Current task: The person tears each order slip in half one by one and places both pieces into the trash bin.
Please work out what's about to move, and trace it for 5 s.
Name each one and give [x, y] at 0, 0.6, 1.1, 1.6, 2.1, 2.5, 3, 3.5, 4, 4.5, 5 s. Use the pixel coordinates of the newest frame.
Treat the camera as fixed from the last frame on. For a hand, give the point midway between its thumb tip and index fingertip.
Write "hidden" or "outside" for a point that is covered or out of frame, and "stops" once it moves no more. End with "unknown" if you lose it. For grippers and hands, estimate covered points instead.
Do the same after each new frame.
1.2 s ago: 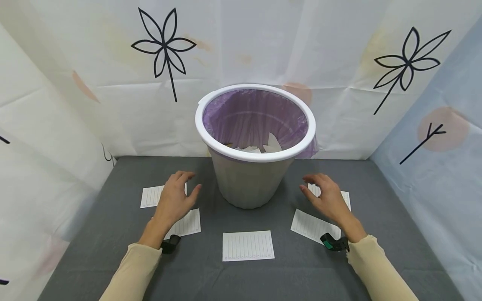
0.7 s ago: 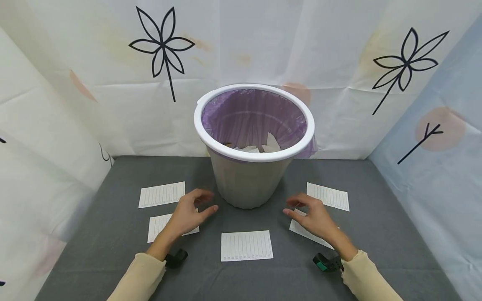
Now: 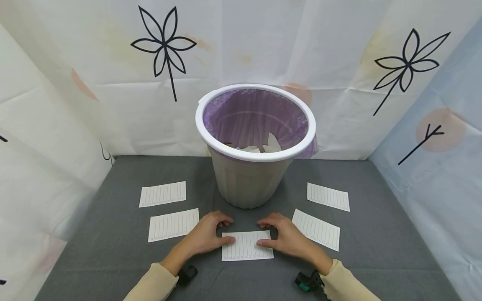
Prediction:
white lined order slip: [247, 246] [246, 248] [247, 242] [251, 228] [257, 216] [259, 210] [258, 207] stops
left hand: [233, 234] [236, 244] [238, 236] [245, 221] [253, 210] [257, 204] [256, 200] [255, 199] [255, 198] [254, 197] [253, 194]
right hand: [255, 235] [250, 245] [253, 235] [256, 221] [260, 210] [259, 203] [259, 200] [258, 199] [258, 200] [260, 200] [262, 199]

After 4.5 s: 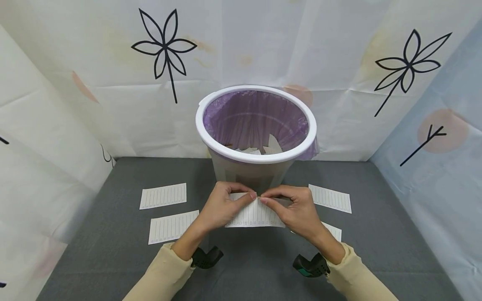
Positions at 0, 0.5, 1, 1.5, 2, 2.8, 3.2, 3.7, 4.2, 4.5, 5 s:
white lined order slip: [257, 212] [257, 209] [255, 208] [254, 206] [248, 204] [236, 201] [228, 198] [213, 172] [219, 127] [228, 106] [240, 80]
half piece of lined order slip: hidden hidden hidden hidden hidden [286, 207] [295, 190] [306, 154] [301, 119] [293, 104] [278, 88]
left hand: [255, 198] [254, 195] [251, 192] [248, 192] [242, 189] [233, 184] [228, 179] [211, 148] [214, 99] [223, 78] [237, 57]
right hand: [260, 201] [263, 201] [265, 201] [269, 202] [276, 199] [287, 193] [297, 178] [309, 136] [303, 95] [292, 76] [275, 60]

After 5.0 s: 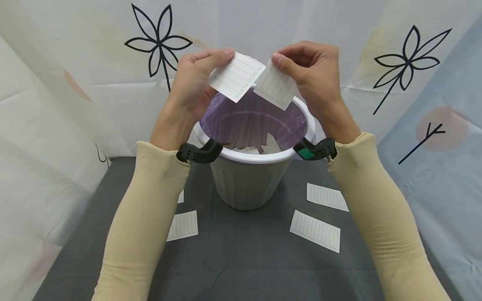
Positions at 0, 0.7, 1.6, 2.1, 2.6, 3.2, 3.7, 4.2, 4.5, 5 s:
white lined order slip: [237, 76] [242, 77] [240, 86] [240, 91] [240, 128] hidden hidden hidden hidden hidden
half piece of lined order slip: [276, 84] [267, 89] [266, 97] [266, 98] hidden hidden hidden hidden hidden hidden
left hand: [234, 52] [238, 56] [238, 68] [240, 70] [243, 72] [246, 66] [247, 75] [243, 93] [239, 110] [243, 151]
right hand: [273, 55] [261, 64] [260, 75] [258, 78] [256, 79] [260, 78] [263, 89] [266, 111] [269, 126] [271, 158]

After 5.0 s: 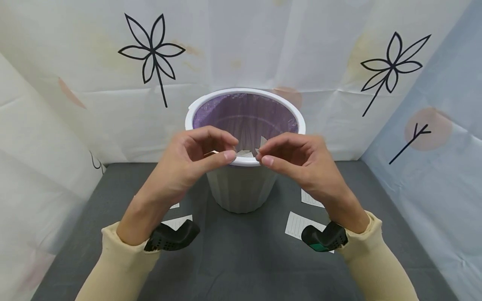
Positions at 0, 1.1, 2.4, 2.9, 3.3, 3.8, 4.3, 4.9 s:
white lined order slip: [174, 225] [174, 225] [174, 225] [174, 225] [174, 225] [166, 231] [164, 236] [163, 238]
left hand: [234, 152] [220, 200] [157, 210] [154, 214] [155, 219] [157, 228] [160, 237] [163, 240]
right hand: [261, 159] [242, 206] [196, 229] [187, 226] [181, 227] [175, 231] [176, 235] [177, 238]

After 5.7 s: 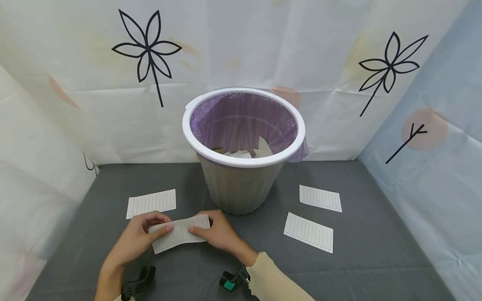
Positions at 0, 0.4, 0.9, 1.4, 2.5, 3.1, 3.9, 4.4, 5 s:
white lined order slip: [180, 232] [194, 229] [217, 223] [240, 215] [244, 216] stops
left hand: [171, 228] [184, 221] [207, 215] [231, 207] [242, 207] stops
right hand: [187, 230] [200, 222] [226, 215] [249, 207] stops

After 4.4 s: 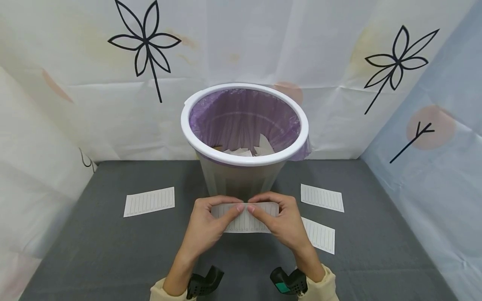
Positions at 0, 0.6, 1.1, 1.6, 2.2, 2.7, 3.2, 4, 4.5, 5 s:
left hand: [243, 207] [244, 209] [243, 208] [243, 208] [244, 209] [240, 208] [240, 209] [237, 206] [235, 203] [232, 200]

